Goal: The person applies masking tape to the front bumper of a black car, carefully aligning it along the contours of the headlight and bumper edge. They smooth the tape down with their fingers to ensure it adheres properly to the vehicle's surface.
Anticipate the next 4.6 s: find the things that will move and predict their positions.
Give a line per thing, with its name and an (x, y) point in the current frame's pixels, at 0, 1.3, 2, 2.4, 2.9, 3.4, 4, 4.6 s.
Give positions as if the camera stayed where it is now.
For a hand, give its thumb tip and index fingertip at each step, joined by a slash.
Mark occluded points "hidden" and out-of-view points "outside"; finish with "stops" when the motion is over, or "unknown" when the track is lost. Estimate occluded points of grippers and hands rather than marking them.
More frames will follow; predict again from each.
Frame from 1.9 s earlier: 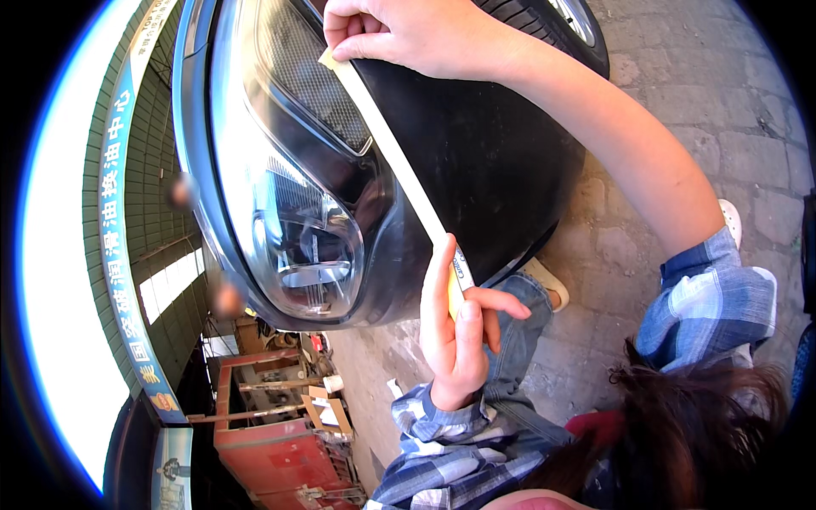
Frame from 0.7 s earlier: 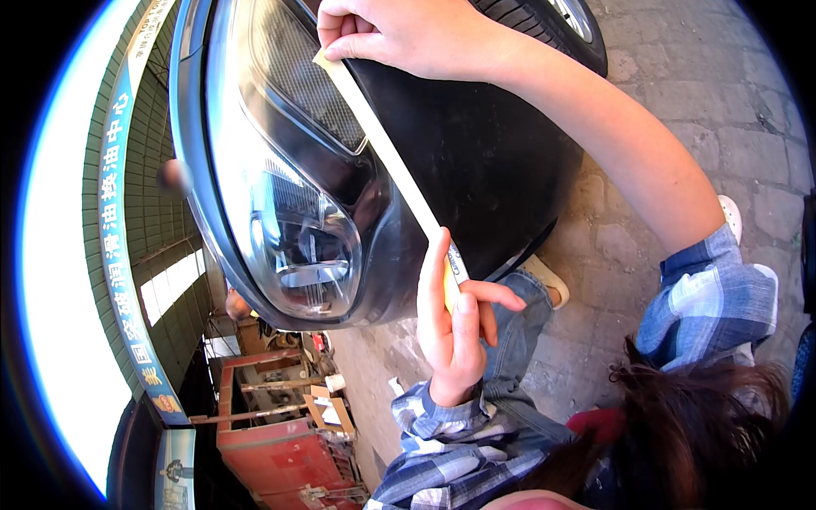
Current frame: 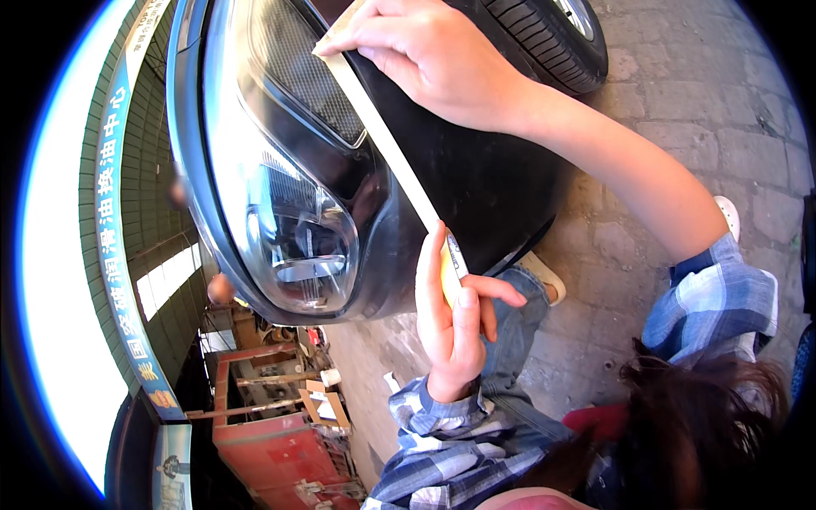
roll of yellow masking tape: (453, 270) (468, 285) (453, 306) (448, 295) (445, 294) (442, 296) (429, 297) (432, 319)
left hand: (460, 285)/(429, 225) (443, 281)/(444, 226) (444, 306)/(425, 248) (448, 292)/(420, 241) (441, 291)/(419, 241) (436, 291)/(424, 243) (420, 296)/(403, 245) (416, 311)/(417, 255)
right hand: (355, 39)/(340, 36) (370, 83)/(353, 56) (412, 112)/(377, 90) (424, 144)/(386, 101) (412, 186)/(378, 102) (391, 226)/(382, 127) (401, 196)/(379, 141) (415, 243)/(397, 154)

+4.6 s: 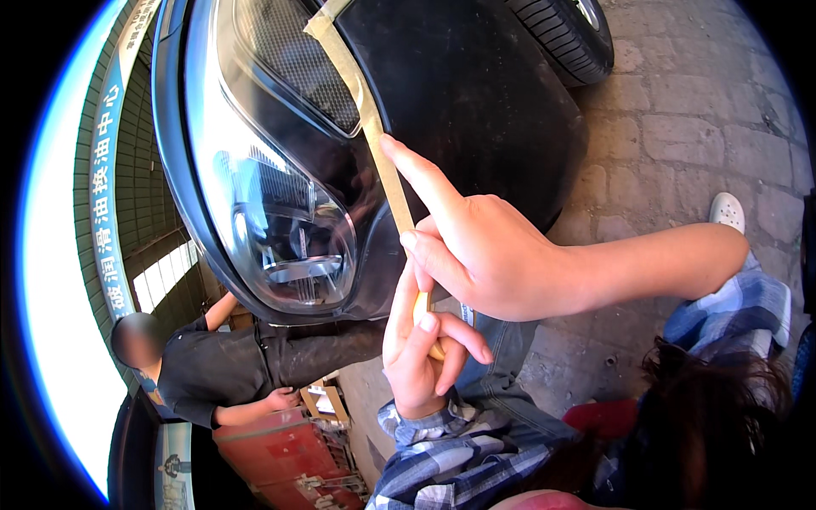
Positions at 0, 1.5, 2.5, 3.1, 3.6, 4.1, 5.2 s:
roll of yellow masking tape: (437, 321) (439, 319) (439, 310) (422, 315) (419, 329) (407, 332) (385, 346)
left hand: (421, 314)/(420, 252) (392, 306)/(411, 254) (396, 307)/(416, 247) (414, 319)/(418, 259) (401, 313)/(417, 259) (398, 306)/(416, 257) (378, 317)/(404, 277)
right hand: (420, 240)/(400, 143) (408, 275)/(396, 149) (389, 234)/(399, 123) (390, 224)/(390, 147) (405, 220)/(395, 137) (390, 249)/(405, 157) (370, 287)/(403, 187)

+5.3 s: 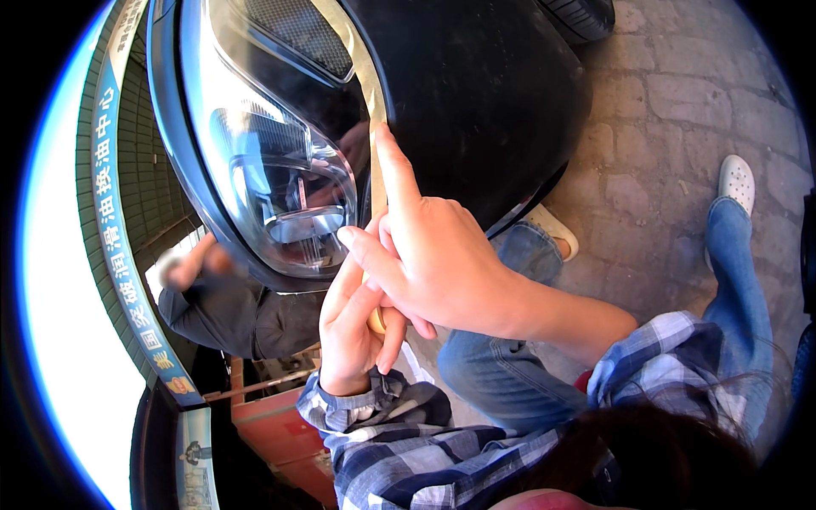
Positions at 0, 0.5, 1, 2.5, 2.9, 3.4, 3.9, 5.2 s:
roll of yellow masking tape: (379, 306) (381, 307) (380, 308) (374, 311) (376, 310) (377, 315) (378, 313) (373, 284)
left hand: (368, 273)/(402, 242) (368, 262)/(391, 225) (372, 267)/(394, 225) (364, 270)/(389, 224) (363, 267)/(387, 224) (363, 276)/(392, 230) (367, 271)/(393, 227) (355, 275)/(366, 219)
right hand: (356, 242)/(393, 138) (357, 249)/(396, 139) (360, 249)/(398, 143) (359, 256)/(394, 143) (357, 255)/(393, 146) (358, 258)/(394, 145) (360, 252)/(396, 146) (404, 136)/(417, 80)

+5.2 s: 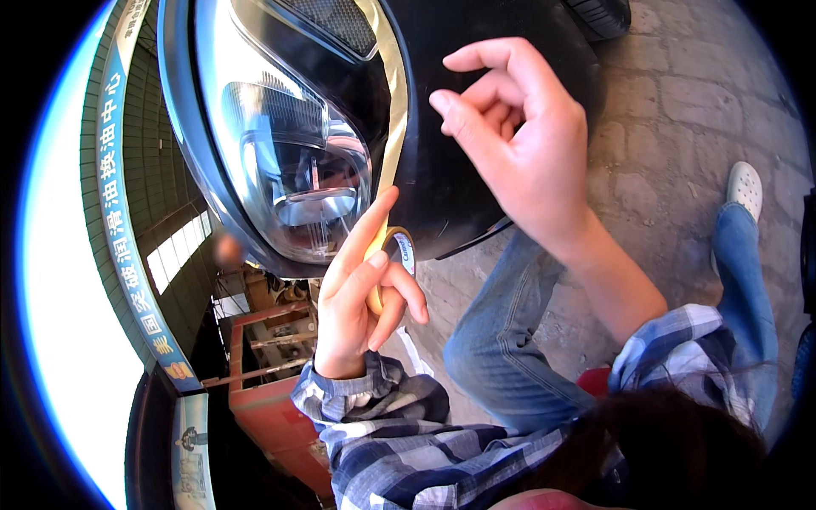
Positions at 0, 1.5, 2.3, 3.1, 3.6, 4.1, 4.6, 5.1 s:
roll of yellow masking tape: (390, 264) (425, 272) (354, 258) (359, 252) (354, 243) (354, 245) (357, 246) (348, 245)
left hand: (373, 253)/(386, 197) (434, 287)/(429, 209) (379, 253)/(381, 206) (368, 246)/(370, 204) (361, 241)/(363, 199) (362, 241)/(366, 199) (364, 244)/(370, 201) (355, 241)/(362, 200)
right hand: (437, 110)/(454, 55) (392, 88)/(403, 79) (378, 93)/(382, 85) (383, 91)/(388, 77) (374, 108)/(389, 94) (386, 66)/(390, 60) (391, 83)/(393, 70) (376, 119)/(386, 104)

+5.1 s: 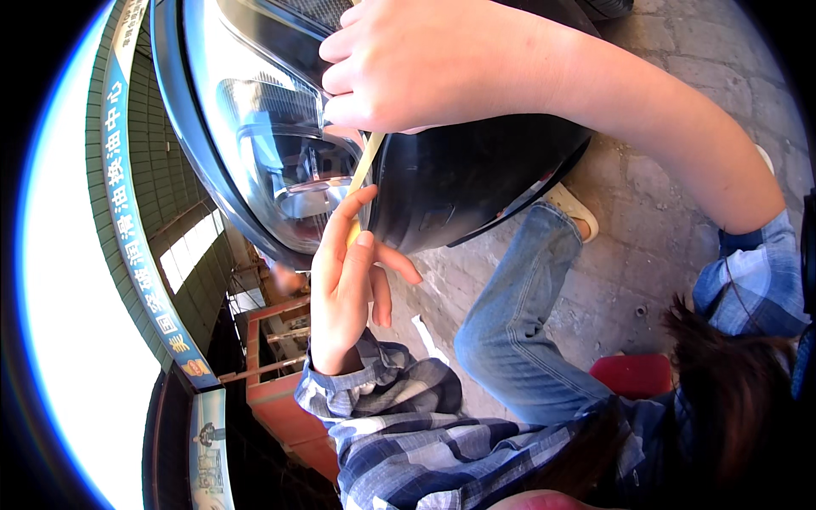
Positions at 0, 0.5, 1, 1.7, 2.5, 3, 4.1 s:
roll of yellow masking tape: (354, 237) (362, 245) (356, 255) (352, 258) (362, 258) (353, 257) (354, 251)
left hand: (361, 232)/(368, 191) (363, 246)/(372, 206) (355, 255)/(360, 217) (351, 256)/(352, 215) (354, 259)/(361, 219) (349, 257)/(352, 217) (357, 229)/(366, 229)
right hand: (374, 107)/(385, 92) (370, 107)/(380, 92) (373, 111)/(377, 94) (378, 104)/(361, 80) (374, 105)/(366, 90) (346, 119)/(352, 107) (384, 96)/(427, 53)

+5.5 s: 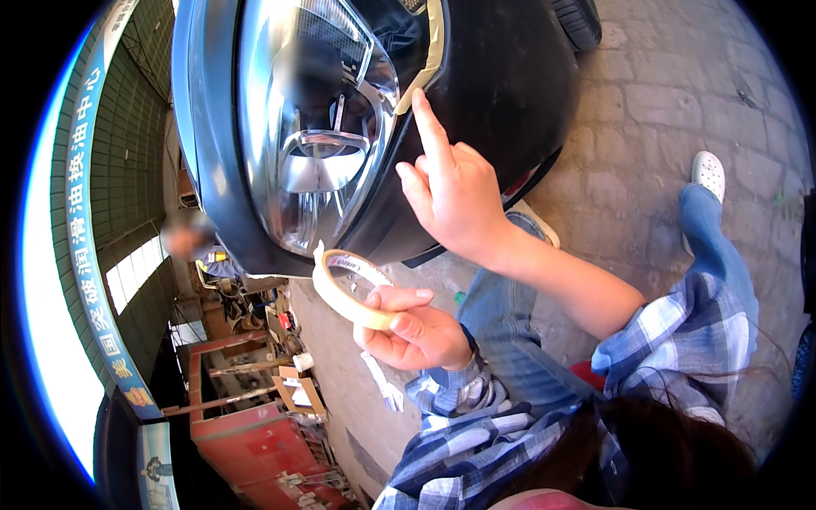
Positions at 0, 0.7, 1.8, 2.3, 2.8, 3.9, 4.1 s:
roll of yellow masking tape: (356, 287) (362, 281) (442, 258) (423, 276) (397, 250) (374, 266) (375, 264)
left hand: (385, 326)/(366, 299) (398, 315)/(384, 303) (462, 318)/(445, 298) (433, 268)/(391, 240) (421, 266)/(415, 229) (375, 265)/(354, 236) (376, 262)/(356, 233)
right hand: (405, 166)/(423, 90) (410, 182)/(403, 125) (442, 198)/(440, 195) (455, 112)/(463, 103) (438, 113)/(451, 106) (402, 101)/(413, 92) (404, 98)/(416, 89)

